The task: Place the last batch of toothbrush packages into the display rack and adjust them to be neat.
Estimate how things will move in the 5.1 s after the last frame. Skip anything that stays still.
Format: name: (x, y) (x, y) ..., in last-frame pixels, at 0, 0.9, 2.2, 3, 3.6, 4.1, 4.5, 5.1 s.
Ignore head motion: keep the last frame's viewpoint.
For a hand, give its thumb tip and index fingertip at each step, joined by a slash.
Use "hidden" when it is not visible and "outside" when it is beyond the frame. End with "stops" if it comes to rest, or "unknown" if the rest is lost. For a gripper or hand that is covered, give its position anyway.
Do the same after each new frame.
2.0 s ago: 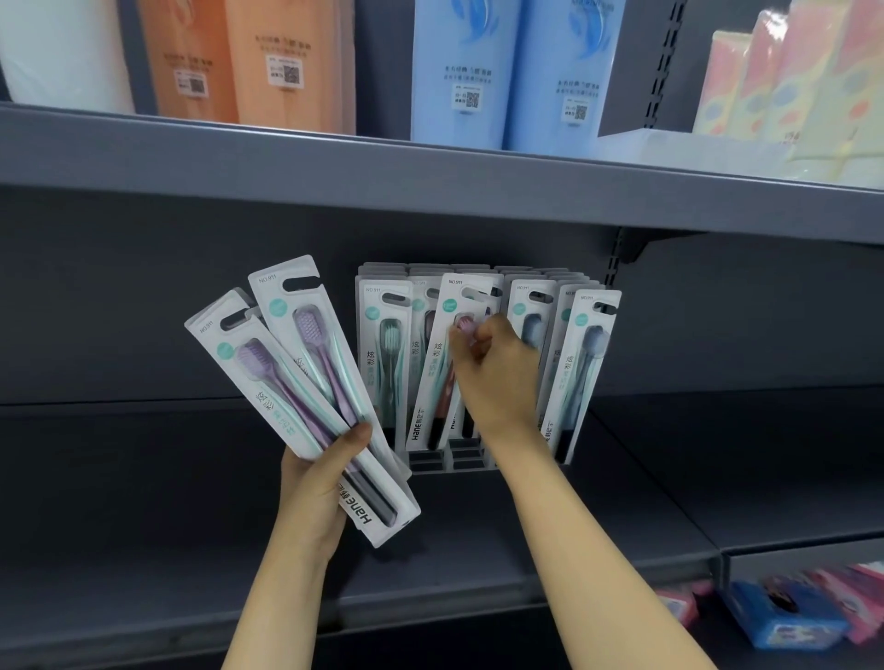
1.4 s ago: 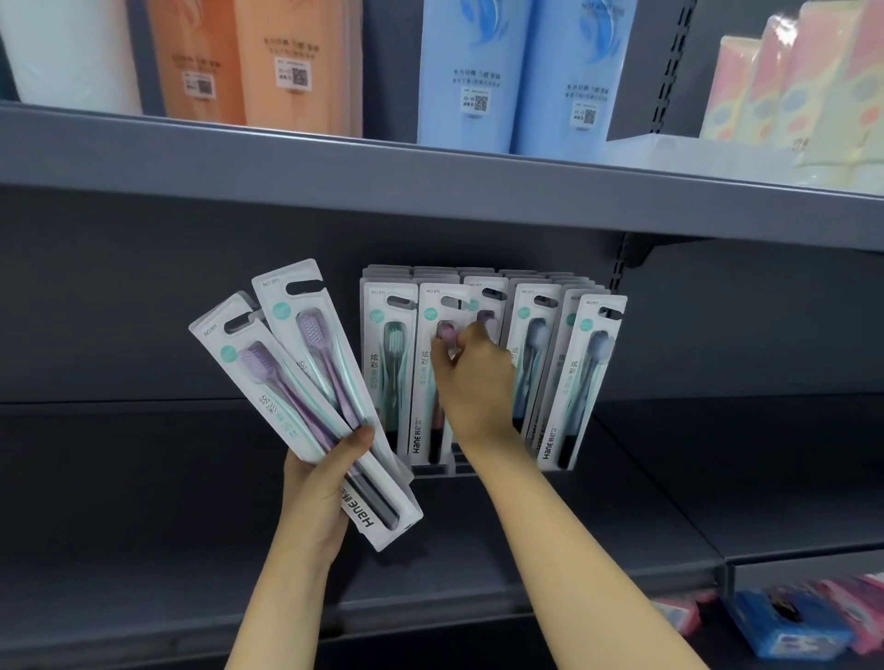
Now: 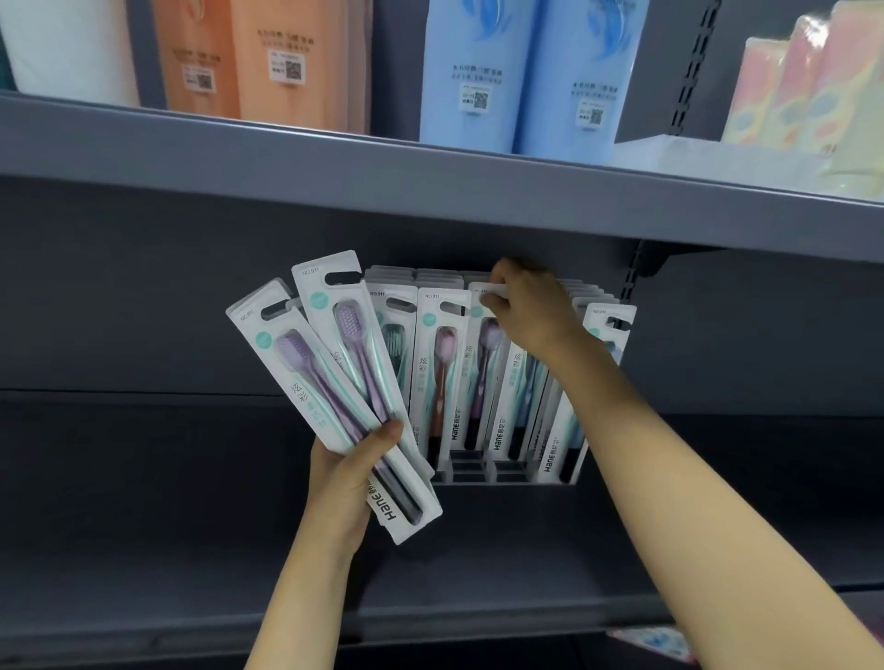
pink toothbrush package: hidden (479, 357) (479, 357) (480, 359) (481, 334) (493, 378) (470, 398) (456, 389)
purple toothbrush package: (482, 370) (522, 388) (406, 379) (399, 380) (393, 378) (404, 385) (431, 373) (415, 370)
bunch of purple toothbrush packages: (338, 401) (338, 391) (345, 396) (337, 398) (334, 403) (346, 417) (371, 404) (360, 404)
left hand: (404, 427)/(391, 393) (412, 423)/(396, 394) (410, 429)/(404, 397) (395, 437)/(393, 397) (385, 440)/(383, 401) (374, 460)/(399, 424) (396, 450)/(427, 409) (393, 449)/(421, 414)
right hand: (487, 286)/(496, 279) (542, 291)/(531, 304) (518, 254)/(504, 254) (497, 296)/(497, 273) (488, 254)/(486, 255) (514, 271)/(497, 260) (469, 319)/(455, 308) (458, 480)/(439, 456)

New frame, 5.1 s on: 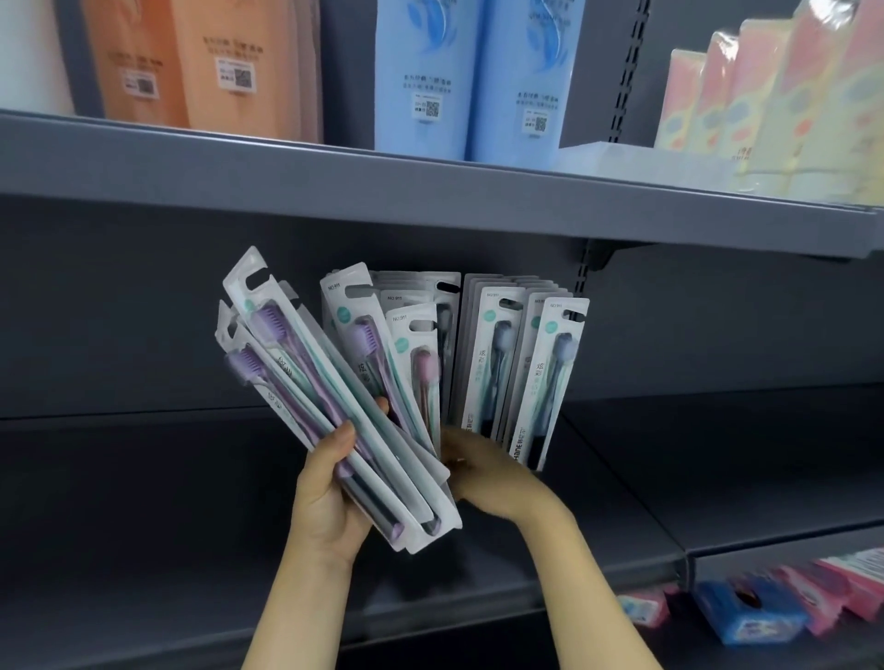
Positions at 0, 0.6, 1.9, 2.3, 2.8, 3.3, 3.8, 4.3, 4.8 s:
pink toothbrush package: (424, 390) (454, 364) (412, 389) (413, 386) (419, 382) (427, 377) (437, 370) stops
purple toothbrush package: (383, 373) (308, 380) (306, 379) (345, 383) (425, 388) (500, 382) (490, 332) (481, 349) (476, 353)
bunch of purple toothbrush packages: (329, 410) (251, 415) (256, 414) (301, 421) (367, 400) (397, 381) (372, 382) (371, 385) (378, 377)
left hand: (365, 452)/(391, 416) (292, 433)/(310, 412) (306, 446)/(319, 412) (326, 466)/(354, 421) (409, 452)/(421, 406) (446, 430)/(445, 384) (444, 417)/(423, 394) (433, 421)/(421, 385) (441, 416)/(418, 375)
right hand: (430, 479)/(410, 457) (422, 424)/(432, 430) (391, 448)/(412, 455) (395, 443)/(423, 421) (441, 305)/(449, 299) (492, 325)/(512, 332) (472, 268)/(474, 269) (451, 300)/(461, 295) (451, 300)/(463, 299)

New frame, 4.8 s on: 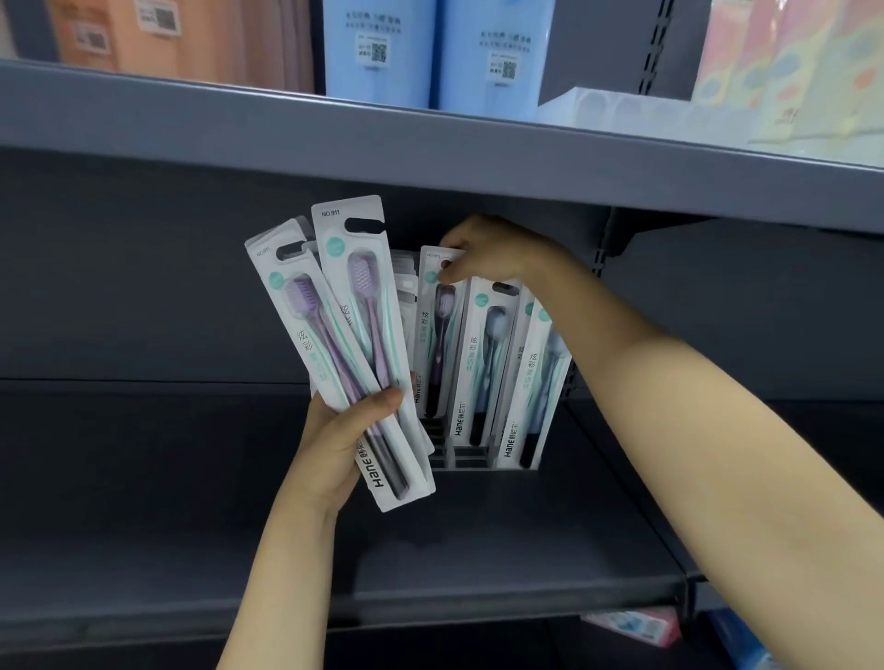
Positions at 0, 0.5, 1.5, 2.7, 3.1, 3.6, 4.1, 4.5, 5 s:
purple toothbrush package: (439, 334) (435, 339) hidden (457, 339) (457, 339) hidden hidden hidden hidden
bunch of purple toothbrush packages: (345, 356) (345, 358) (375, 391) (362, 388) (337, 376) (309, 375) stops
purple toothbrush package: hidden hidden hidden (480, 369) (492, 363) (452, 340) (446, 348) stops
left hand: (404, 400)/(396, 357) (402, 402)/(395, 358) (430, 439)/(424, 388) (435, 429)/(417, 377) (411, 404)/(399, 375) (381, 401)/(373, 371) (384, 401)/(375, 370) (402, 402)/(375, 370) (391, 402)/(378, 375)
right hand: (440, 280)/(453, 280) (441, 287)/(455, 285) (405, 207)/(401, 235) (454, 275)/(448, 250) (470, 271)/(477, 267) (436, 280)/(457, 275) (427, 282)/(435, 266) (430, 271)/(427, 260) (435, 282)/(440, 287)

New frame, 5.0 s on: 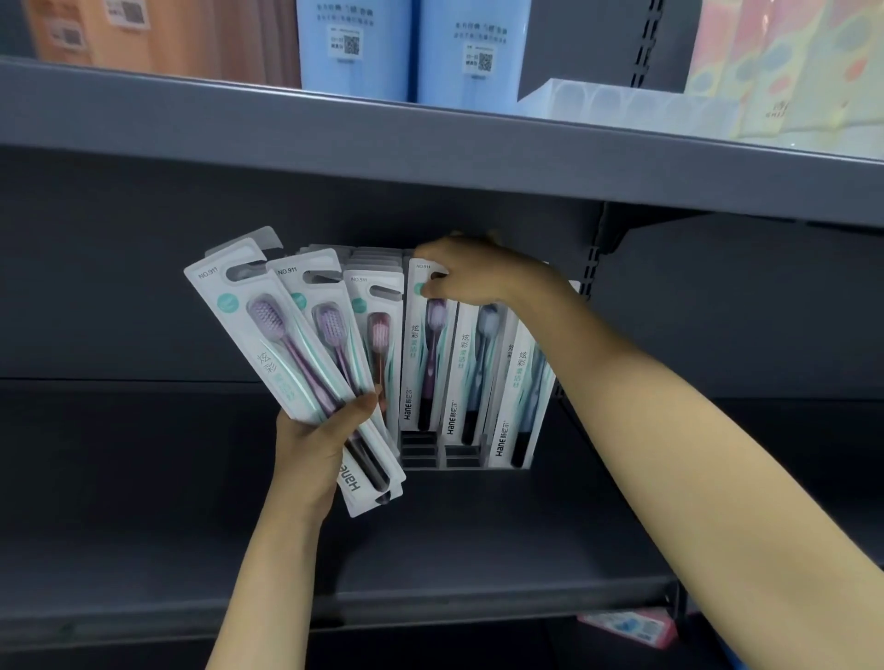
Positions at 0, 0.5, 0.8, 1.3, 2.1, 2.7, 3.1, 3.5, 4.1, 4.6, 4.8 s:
bunch of purple toothbrush packages: (301, 376) (318, 374) (325, 372) (337, 370) (271, 364) (279, 349) (284, 349) (295, 352) (312, 355) (342, 369) (373, 383)
purple toothbrush package: (428, 345) (424, 350) (423, 345) (422, 362) (422, 362) hidden hidden hidden hidden hidden hidden
purple toothbrush package: hidden hidden hidden (373, 350) (397, 348) (444, 339) (435, 345) (438, 348) (428, 357) stops
left hand: (378, 400)/(366, 373) (396, 405)/(379, 375) (400, 406)/(387, 375) (407, 411)/(402, 382) (351, 378)/(345, 356) (360, 385)/(356, 362) (368, 387)/(361, 359) (379, 392)/(370, 358) (396, 392)/(382, 365) (399, 407)/(394, 393) (417, 421)/(407, 397)
right hand: (424, 279)/(429, 284) (412, 281)/(404, 260) (421, 271)/(429, 240) (354, 274)/(375, 271) (406, 274)/(414, 276) (441, 267)/(450, 271) (428, 282)/(436, 281) (430, 285)/(456, 287) (414, 284)/(435, 285) (408, 267)/(412, 243) (386, 222)/(410, 243)

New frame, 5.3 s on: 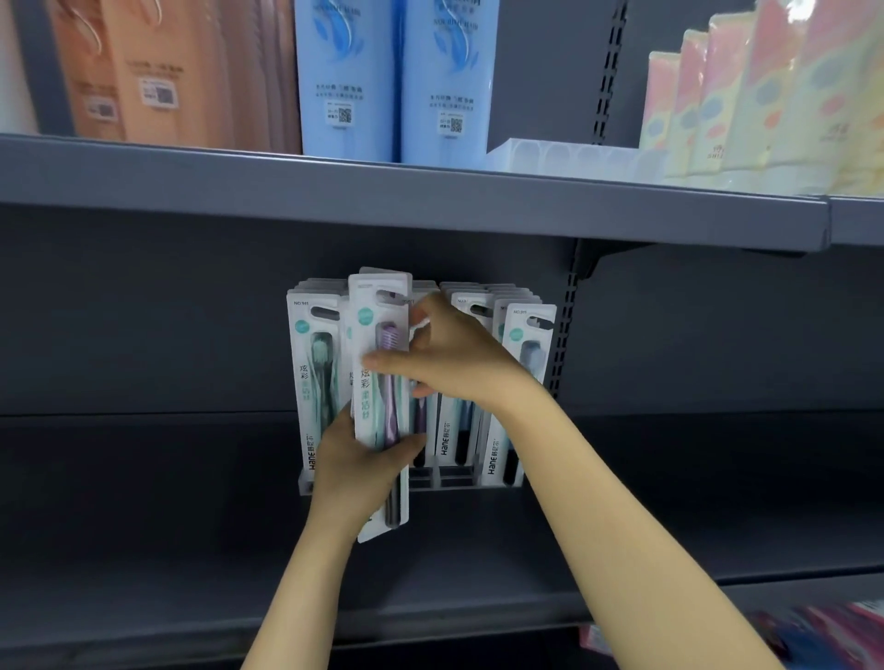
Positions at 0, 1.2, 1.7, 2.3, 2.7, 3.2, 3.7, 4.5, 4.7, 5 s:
bunch of purple toothbrush packages: (378, 403) (326, 384) (332, 389) (349, 398) hidden hidden hidden hidden hidden hidden
purple toothbrush package: (383, 394) (415, 373) (414, 382) (419, 381) (419, 381) (419, 381) hidden hidden hidden hidden
purple toothbrush package: hidden hidden hidden hidden (384, 386) (443, 359) (407, 365) (402, 367) (398, 367) (407, 365)
left hand: (420, 434)/(407, 408) (351, 401)/(359, 397) (355, 406)/(362, 406) (365, 413)/(378, 415) (401, 436)/(413, 444) (348, 453)/(342, 455) (304, 478)/(307, 483) (291, 481)/(302, 482) stops
right hand: (361, 356)/(394, 323) (401, 337)/(435, 341) (401, 349)/(429, 341) (408, 362)/(448, 328) (374, 423)/(403, 426) (445, 377)/(472, 400) (413, 383)/(436, 398) (415, 383)/(444, 403) (411, 384)/(441, 401) (419, 379)/(448, 399)

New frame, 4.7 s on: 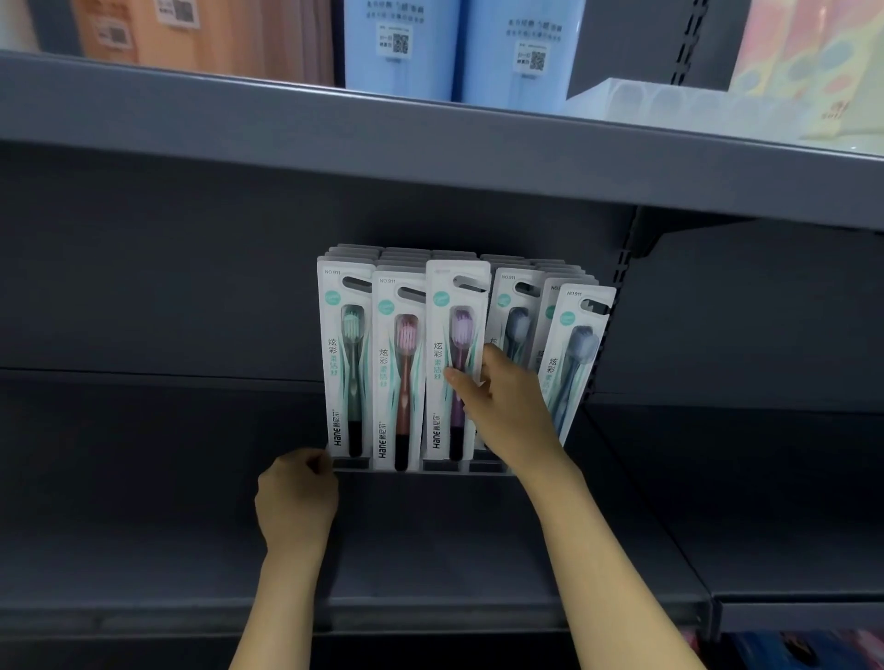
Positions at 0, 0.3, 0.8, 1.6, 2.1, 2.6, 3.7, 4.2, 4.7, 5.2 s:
purple toothbrush package: (456, 361) (464, 358) (462, 360) (458, 372) (475, 359) stops
left hand: (316, 456)/(327, 464) (315, 457)/(328, 462) (318, 455)/(327, 457) (316, 460)/(326, 458) (316, 465)/(325, 462) (329, 452)/(303, 448) (560, 280)/(540, 282) (628, 304)/(542, 293) (639, 296)/(571, 244) (638, 296)/(558, 298)
right hand: (448, 366)/(481, 389) (456, 362)/(488, 386) (453, 363)/(485, 386) (445, 376)/(476, 395) (444, 377)/(473, 378) (498, 346)/(514, 335) (639, 346)/(623, 338) (568, 341)/(534, 350) (572, 334)/(531, 340) (561, 343)/(530, 351)

